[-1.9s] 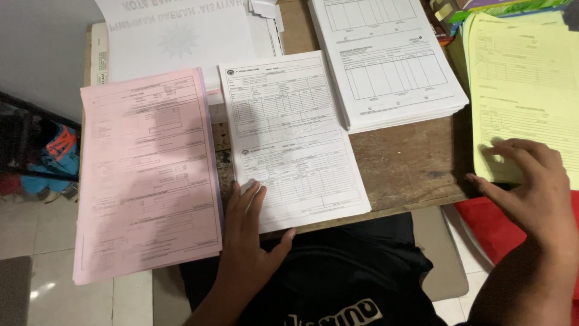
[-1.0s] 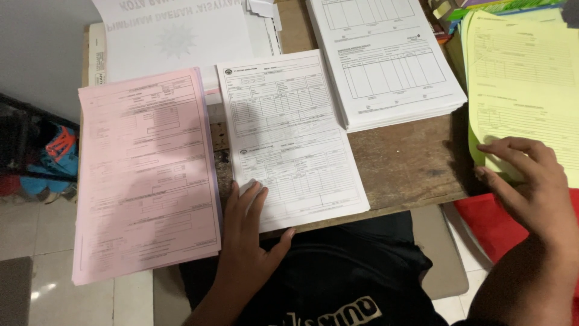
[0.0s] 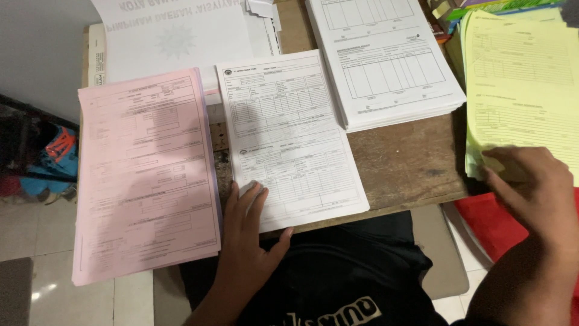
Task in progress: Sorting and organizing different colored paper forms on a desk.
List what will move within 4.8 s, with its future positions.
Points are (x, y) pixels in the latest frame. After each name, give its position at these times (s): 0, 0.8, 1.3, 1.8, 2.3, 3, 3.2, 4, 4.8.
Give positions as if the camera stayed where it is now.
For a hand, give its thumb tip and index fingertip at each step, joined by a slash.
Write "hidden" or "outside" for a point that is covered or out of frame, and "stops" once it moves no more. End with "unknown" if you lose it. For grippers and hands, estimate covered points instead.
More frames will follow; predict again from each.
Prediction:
yellow paper form: (527, 93) (363, 90) (276, 134) (283, 144) (282, 145) (275, 144) stops
left hand: (290, 231)/(267, 194) (288, 229)/(260, 190) (288, 232)/(269, 206) (281, 231)/(265, 214) (258, 233)/(255, 221) (289, 243)/(224, 205) (299, 237)/(243, 196) (291, 232)/(248, 194) (296, 243)/(249, 202)
right hand: (487, 173)/(491, 154) (358, 200)/(360, 200) (320, 181)/(327, 168) (306, 233)/(293, 220) (351, 219)/(343, 206) (329, 244)/(326, 207) (334, 191)/(332, 170) (286, 67)/(265, 46) (292, 84)/(260, 49)

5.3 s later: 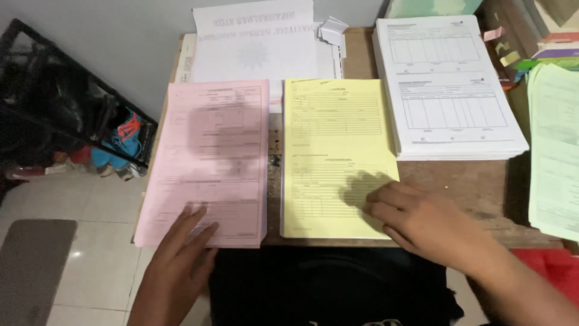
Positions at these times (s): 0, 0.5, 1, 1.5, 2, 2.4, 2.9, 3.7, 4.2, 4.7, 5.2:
pale pink paper form: (210, 159) (212, 157) (271, 145) (330, 160) (326, 159) (341, 155) (350, 152) (352, 151) (328, 169) stops
left hand: (214, 251)/(216, 227) (198, 239)/(203, 224) (287, 232)/(287, 223) (358, 244)/(361, 234) (345, 242)/(320, 191) (361, 248)/(338, 191) (352, 236)/(320, 185) (352, 234)/(316, 181) (351, 236)/(315, 183) (344, 236)/(308, 185) (347, 265)/(347, 230)
right hand: (381, 223)/(366, 211) (391, 221)/(377, 210) (391, 220)/(378, 209) (399, 220)/(390, 213) (409, 209)/(398, 197) (403, 210)/(394, 198) (412, 184)/(403, 157) (374, 80)/(347, 64) (402, 93)/(369, 74) (413, 158)/(402, 131) (399, 157)/(391, 127)

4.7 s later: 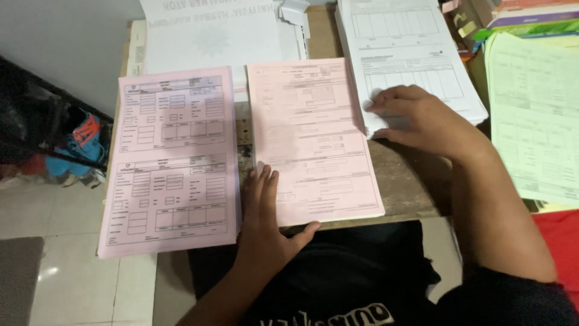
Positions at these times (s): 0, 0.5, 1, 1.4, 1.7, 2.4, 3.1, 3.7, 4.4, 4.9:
white form with two tables: (404, 53) (404, 53) (390, 58) (389, 58) (390, 57) (388, 58) (334, 75) (297, 154) (311, 155) (316, 149)
left hand: (319, 223)/(277, 176) (322, 252)/(319, 218) (347, 133)/(356, 119) (346, 133)/(355, 123) (343, 132)/(351, 124) (351, 118)/(354, 117) (294, 129)/(302, 132) (302, 253)/(286, 218) (322, 224)/(303, 204) (321, 231)/(304, 209)
right hand: (380, 138)/(367, 112) (367, 139)/(356, 109) (359, 140)/(358, 102) (361, 142)/(358, 103) (360, 142)/(358, 105) (351, 145)/(358, 107) (366, 140)/(369, 138) (337, 228)/(337, 224) (291, 149)/(290, 131) (266, 132)/(248, 122)

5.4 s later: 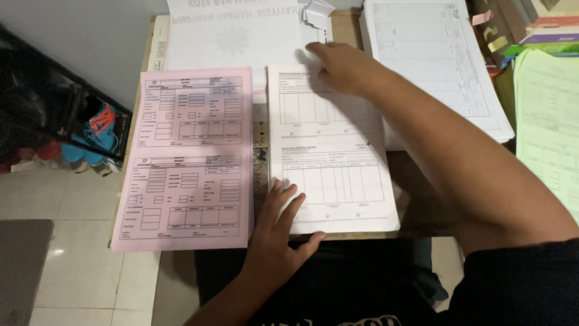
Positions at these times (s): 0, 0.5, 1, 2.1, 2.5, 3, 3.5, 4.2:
green receipt form: (552, 127) (552, 127) (552, 127) (552, 127) (552, 127) (573, 138) (570, 138) (524, 119)
left hand: (325, 232)/(305, 200) (322, 232)/(304, 198) (322, 231)/(303, 196) (216, 253)/(210, 227) (196, 260)/(185, 215) (195, 259)/(185, 215) (195, 259)/(183, 214) (192, 258)/(193, 226)
right hand: (323, 73)/(306, 47) (320, 74)/(306, 59) (326, 81)/(304, 61) (494, 187)/(476, 165) (523, 196)/(544, 172) (514, 210)/(528, 176) (525, 204)/(529, 187) (551, 200)/(560, 184)

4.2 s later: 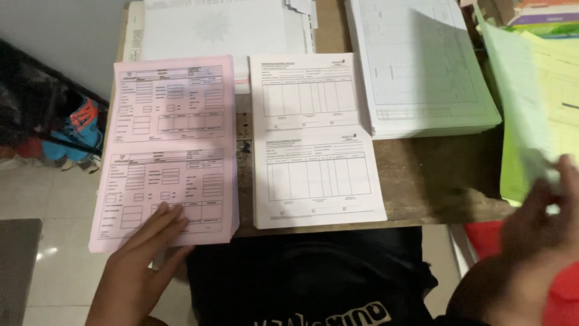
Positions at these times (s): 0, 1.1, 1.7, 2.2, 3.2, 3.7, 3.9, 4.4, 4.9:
green receipt form: (520, 100) (300, 127) (316, 123) (289, 150) (320, 132) (321, 145) (318, 123) (315, 132) (316, 133)
lilac-pink receipt form: (168, 149) (170, 161) (186, 150) (162, 152) (181, 151) stops
left hand: (187, 252)/(186, 221) (177, 250)/(181, 232) (162, 226)/(167, 229) (162, 225)/(169, 221) (165, 222)/(173, 219) (165, 226)/(172, 227) (165, 226)/(172, 222) (165, 224)/(171, 225) (167, 223)/(169, 214)
right hand: (542, 182)/(551, 166) (297, 210)/(289, 196) (391, 186)/(389, 171) (393, 189)/(385, 176) (343, 59)/(330, 47) (314, 109)/(295, 92) (292, 210)/(251, 177) (286, 232)/(262, 191) (277, 237)/(256, 184)

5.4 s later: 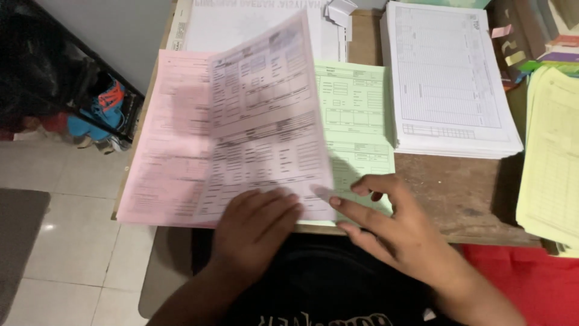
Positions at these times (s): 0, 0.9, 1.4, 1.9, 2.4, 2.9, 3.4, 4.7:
lilac-pink receipt form: (264, 129) (337, 144) (329, 145) (337, 150) (341, 146) stops
left hand: (286, 223)/(299, 209) (325, 226)/(312, 195) (341, 231)/(317, 188) (337, 236)/(314, 193) (333, 230)/(314, 194) (328, 229)/(312, 191) (330, 229)/(314, 191) (322, 229)/(309, 189)
right hand: (345, 227)/(336, 199) (389, 226)/(393, 214) (373, 173)/(368, 145) (324, 74)/(315, 46) (311, 77)/(301, 57) (304, 89)/(274, 68) (338, 80)/(287, 48) (412, 116)/(412, 94)

